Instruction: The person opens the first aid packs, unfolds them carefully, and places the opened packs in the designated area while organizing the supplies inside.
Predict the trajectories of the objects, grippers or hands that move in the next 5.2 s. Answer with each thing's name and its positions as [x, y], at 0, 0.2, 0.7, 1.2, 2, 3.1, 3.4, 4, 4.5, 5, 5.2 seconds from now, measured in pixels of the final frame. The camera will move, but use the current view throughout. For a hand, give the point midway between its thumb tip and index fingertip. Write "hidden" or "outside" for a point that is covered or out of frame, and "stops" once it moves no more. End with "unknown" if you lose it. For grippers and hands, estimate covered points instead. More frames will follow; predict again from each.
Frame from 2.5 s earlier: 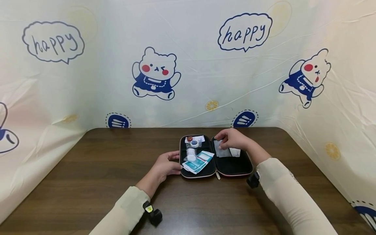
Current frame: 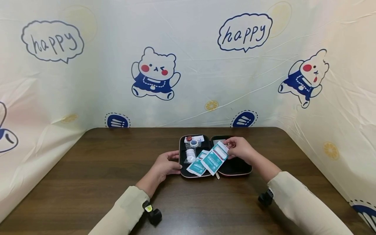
teal and white sachet: [214, 158] [217, 158] [223, 158] [236, 153] [252, 151] [241, 160] [236, 161] [233, 160] stops
right hand: [220, 149] [222, 149] [229, 150] [243, 148] [260, 146] [248, 155] [242, 156] [237, 157] [238, 157] [238, 154] [235, 153]

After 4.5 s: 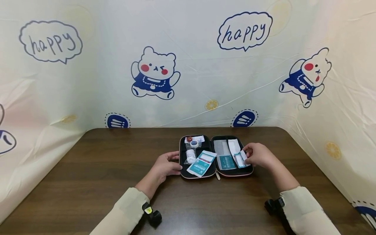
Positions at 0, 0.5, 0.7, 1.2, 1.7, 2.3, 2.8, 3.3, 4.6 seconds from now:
teal and white sachet: [202, 164] [202, 164] [202, 164] [202, 164] [202, 164] [202, 164] [202, 164] [202, 163] [217, 158]
right hand: [239, 157] [239, 154] [235, 153] [227, 152] [222, 151] [213, 150] [206, 152] [207, 154] [223, 151]

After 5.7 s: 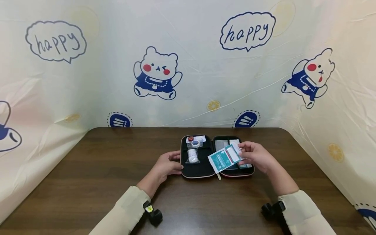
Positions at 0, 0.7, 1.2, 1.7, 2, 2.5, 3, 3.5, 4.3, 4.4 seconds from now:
teal and white sachet: [225, 158] [234, 152] [240, 150] [247, 149] [251, 150] [249, 155] [247, 158] [244, 158] [237, 160] [237, 160]
right hand: [232, 152] [242, 148] [247, 146] [254, 145] [257, 145] [255, 148] [253, 153] [249, 154] [240, 156] [239, 156]

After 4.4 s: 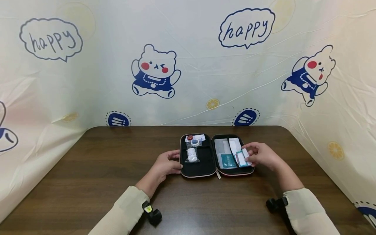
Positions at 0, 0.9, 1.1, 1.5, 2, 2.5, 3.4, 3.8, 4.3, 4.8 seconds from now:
right hand: [239, 154] [242, 152] [243, 152] [237, 152] [227, 153] [216, 148] [197, 144] [190, 145] [186, 151] [185, 154]

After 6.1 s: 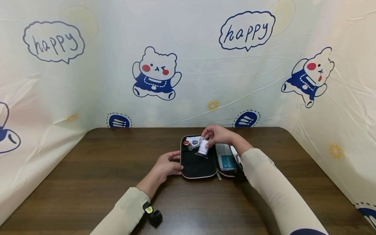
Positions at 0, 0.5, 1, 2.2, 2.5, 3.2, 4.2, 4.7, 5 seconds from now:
wrapped white bandage roll: [203, 148] [204, 151] [203, 154] [203, 151] [203, 153] [203, 155] [203, 160] [204, 164] [204, 166]
right hand: [198, 142] [197, 146] [196, 149] [197, 146] [198, 148] [197, 151] [198, 155] [199, 157] [199, 159]

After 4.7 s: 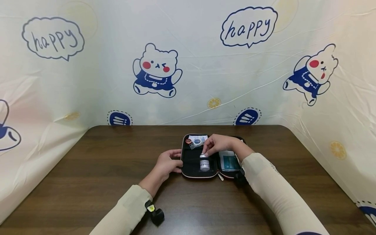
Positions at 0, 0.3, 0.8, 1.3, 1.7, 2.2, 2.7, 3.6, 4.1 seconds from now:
right hand: [199, 155] [200, 157] [197, 155] [197, 146] [199, 138] [199, 140] [199, 141] [203, 134] [197, 139]

